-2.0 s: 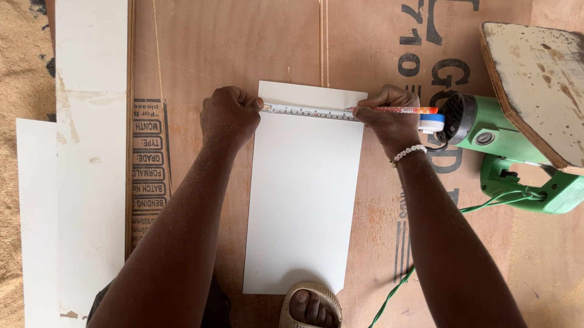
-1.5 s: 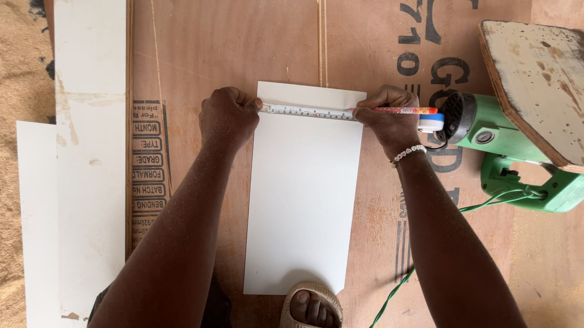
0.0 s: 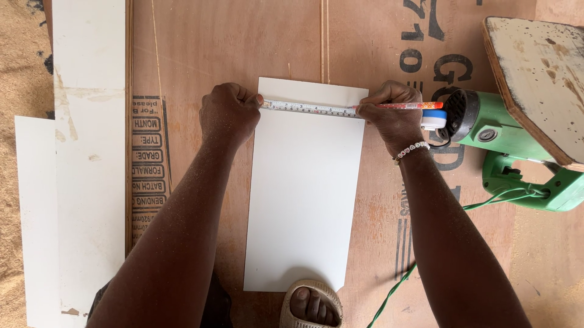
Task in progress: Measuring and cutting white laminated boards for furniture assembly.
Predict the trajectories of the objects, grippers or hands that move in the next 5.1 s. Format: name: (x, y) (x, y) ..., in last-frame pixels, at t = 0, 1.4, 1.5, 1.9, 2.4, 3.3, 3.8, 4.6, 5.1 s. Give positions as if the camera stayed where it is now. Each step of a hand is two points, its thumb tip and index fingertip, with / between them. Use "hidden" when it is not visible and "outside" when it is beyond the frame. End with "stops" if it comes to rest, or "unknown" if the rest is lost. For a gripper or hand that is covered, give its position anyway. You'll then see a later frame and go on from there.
blue and white tape measure: (433, 119) (433, 118) (433, 118) (435, 116) (426, 114) (352, 250) (355, 244) (349, 252) (327, 254)
red-orange pencil: (401, 106) (400, 106) (399, 107) (405, 114) (373, 152) (342, 280) (347, 275) (343, 281) (320, 284)
left hand: (261, 99)/(253, 107) (258, 102)/(252, 106) (258, 104)/(251, 104) (274, 118)/(262, 94) (270, 117)/(264, 105) (235, 234)/(238, 233) (231, 221)/(234, 222) (271, 254)/(267, 237) (282, 287)/(285, 251)
right hand: (356, 106)/(366, 107) (356, 104)/(364, 106) (357, 105)/(366, 106) (358, 108)/(368, 110) (364, 103)/(365, 97) (351, 266)/(326, 243) (358, 256)/(335, 237) (352, 266)/(331, 244) (316, 264)/(313, 245)

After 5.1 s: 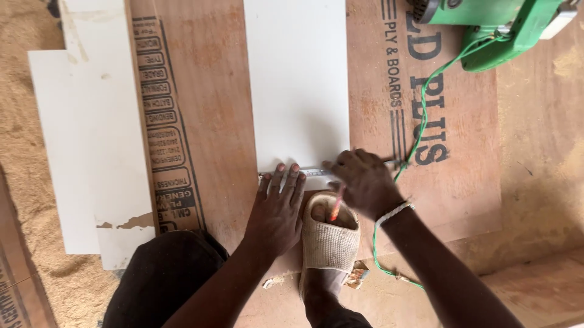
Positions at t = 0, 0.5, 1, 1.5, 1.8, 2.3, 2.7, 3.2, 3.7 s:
blue and white tape measure: (339, 170) (338, 172) (394, 154) stops
red-orange pencil: (338, 200) (318, 179) (375, 153) (373, 162) (368, 164) (367, 164) (368, 164) (369, 163) (376, 158)
left hand: (303, 207)/(300, 173) (305, 217)/(300, 175) (299, 221)/(299, 172) (298, 220)/(298, 171) (297, 221)/(298, 170) (297, 222)/(297, 171) stops
right hand: (332, 184)/(326, 166) (308, 165)/(293, 156) (361, 144)/(350, 150) (342, 166)/(348, 163) (337, 168)/(344, 165) (338, 168)/(343, 165) (339, 167)/(344, 166) (338, 166)/(344, 165) (343, 158)/(349, 156)

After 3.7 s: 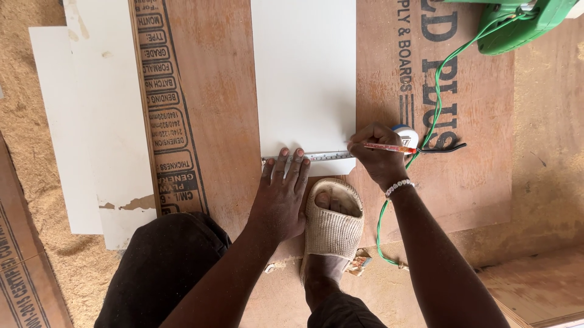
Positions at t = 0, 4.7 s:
long narrow white laminated strip: (108, 84) (299, 9)
left hand: (296, 209)/(302, 159) (335, 177)/(262, 140)
right hand: (350, 146)/(356, 144) (583, 277)/(540, 232)

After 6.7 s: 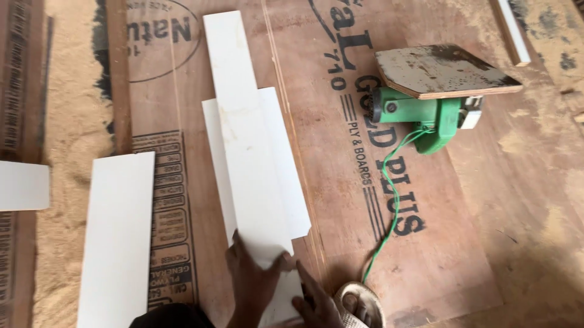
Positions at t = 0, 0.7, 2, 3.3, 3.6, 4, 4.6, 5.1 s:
long narrow white laminated strip: (248, 155) (249, 151) (254, 153) (254, 158) (240, 138) (251, 145) (249, 133) (249, 134)
left hand: (288, 258)/(236, 231) (269, 262)/(235, 237) (263, 258)/(245, 231) (265, 255)/(264, 204) (259, 235)/(249, 198) (246, 136)/(220, 118) (241, 126)/(227, 114) (237, 122)/(228, 116)
right hand: (292, 322)/(305, 276) (288, 318)/(301, 260) (295, 304)/(304, 258) outside/(248, 315) (267, 260)/(270, 245) (264, 157)/(275, 144) (258, 162)/(269, 149) (258, 164)/(269, 153)

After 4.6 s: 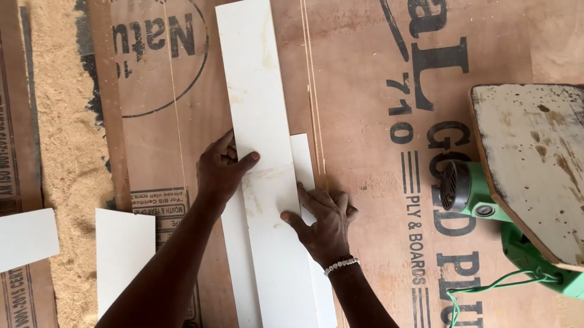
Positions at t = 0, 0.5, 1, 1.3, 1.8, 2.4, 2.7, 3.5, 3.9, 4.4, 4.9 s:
long narrow white laminated strip: (268, 173) (267, 176) (266, 174) (266, 176) (268, 175) (273, 170) (277, 166) (274, 171) (287, 174) (293, 180) (293, 180)
green circular saw with wooden base plate: (522, 196) (522, 196) (522, 196) (522, 196) (522, 196) (522, 196) (522, 196) (522, 196) (522, 196) (522, 196) outside
left hand: (257, 157)/(239, 129) (252, 152)/(240, 133) (260, 150)/(238, 137) (283, 157)/(228, 133) (289, 154)/(232, 135) (287, 143)/(236, 121) (288, 132)/(230, 110) (298, 116)/(257, 89) (302, 181)/(287, 152) (308, 176)/(291, 148) (318, 194)/(302, 162)
right hand: (279, 218)/(296, 188) (278, 223)/(296, 193) (277, 228)/(297, 194) (278, 224)/(297, 192) (288, 225)/(302, 194) (289, 230)/(310, 195) (289, 227)/(312, 195) (287, 227)/(311, 193) (296, 242)/(318, 202) (571, 278)/outside outside

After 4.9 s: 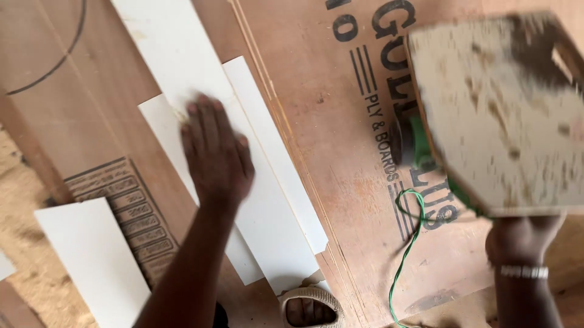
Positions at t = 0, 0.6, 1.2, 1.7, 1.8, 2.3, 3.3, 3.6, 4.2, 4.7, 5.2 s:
green circular saw with wooden base plate: (493, 128) (491, 158) (369, 269) (380, 255) (375, 262) (353, 311) (347, 300) (336, 295) (283, 219) (232, 109) (198, 70)
left hand: (239, 135)/(213, 104) (245, 174)/(223, 141) (244, 174)/(220, 140) (246, 177)/(223, 145) (254, 206)/(235, 174) (283, 267)/(258, 206) (279, 257)/(243, 200) stops
right hand: (511, 179)/(541, 149) (533, 193)/(503, 172) (464, 267)/(455, 211) (462, 301)/(421, 283) (460, 302)/(420, 285) (426, 324)/(394, 306) (425, 320)/(396, 300) (416, 302)/(387, 289) (363, 197)/(342, 205) (291, 53)/(276, 80) (246, 9)/outside

